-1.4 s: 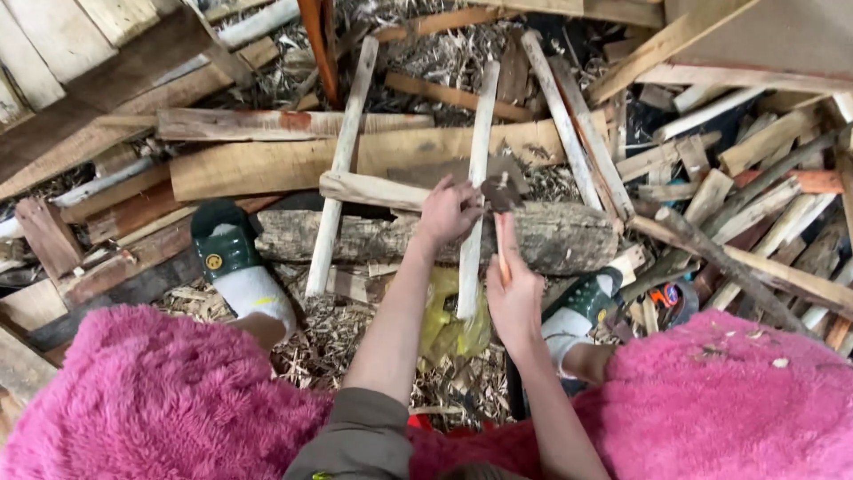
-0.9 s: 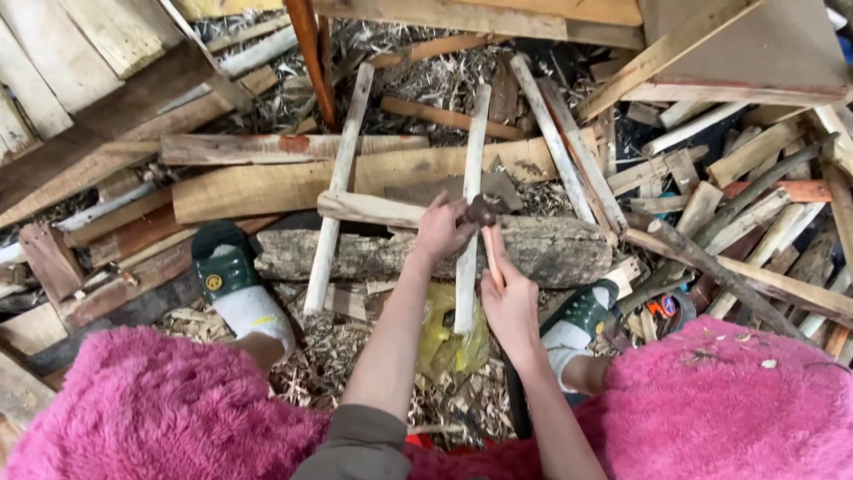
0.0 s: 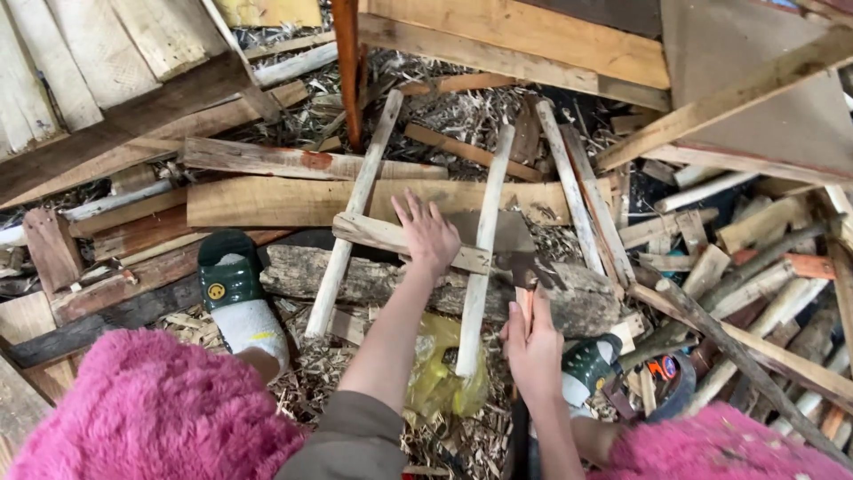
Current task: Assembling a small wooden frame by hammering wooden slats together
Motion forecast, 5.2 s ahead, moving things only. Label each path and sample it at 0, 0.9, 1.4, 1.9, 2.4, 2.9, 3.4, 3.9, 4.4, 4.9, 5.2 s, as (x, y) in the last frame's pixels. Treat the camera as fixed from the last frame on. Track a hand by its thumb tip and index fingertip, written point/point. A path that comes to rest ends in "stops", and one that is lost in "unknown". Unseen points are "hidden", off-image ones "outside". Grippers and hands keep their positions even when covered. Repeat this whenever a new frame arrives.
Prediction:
claw hammer with orange and black handle: (524, 333) (518, 327) (522, 323) (530, 316) (529, 321) (530, 325) (534, 329) (526, 324) (516, 325) (522, 324) (538, 321)
right hand: (517, 309)/(520, 295) (510, 290)/(519, 270) (510, 284)/(514, 271) (519, 274)/(521, 256) (509, 270)/(511, 254) (516, 278)/(526, 259) (520, 270)/(525, 246) (518, 280)/(522, 259) (504, 283)/(509, 265) (510, 285)/(514, 268) (522, 274)/(522, 254)

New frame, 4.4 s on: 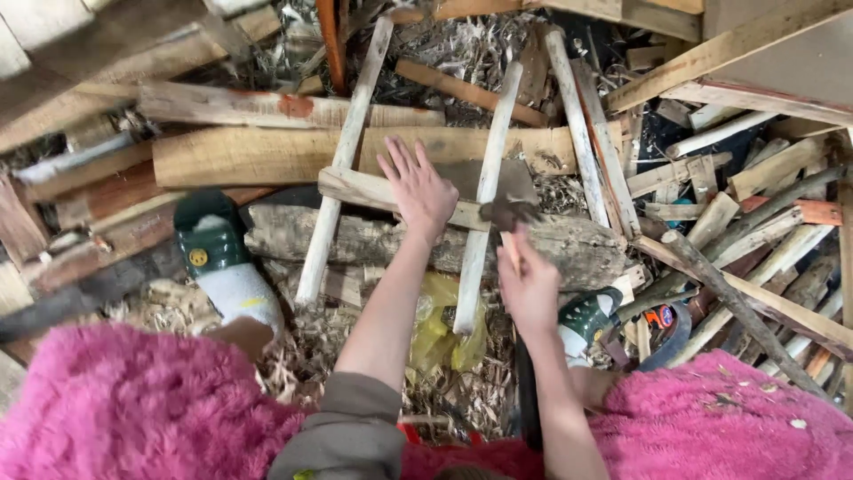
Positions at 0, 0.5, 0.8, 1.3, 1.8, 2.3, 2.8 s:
claw hammer with orange and black handle: (518, 293) (525, 293) (543, 291) (540, 284) (547, 277) (527, 296) (562, 313)
right hand: (506, 249)/(513, 229) (513, 252)/(518, 232) (527, 240)/(527, 217) (521, 234)/(528, 207) (530, 236)/(534, 217) (502, 250)/(507, 234) (567, 251)/(581, 228)

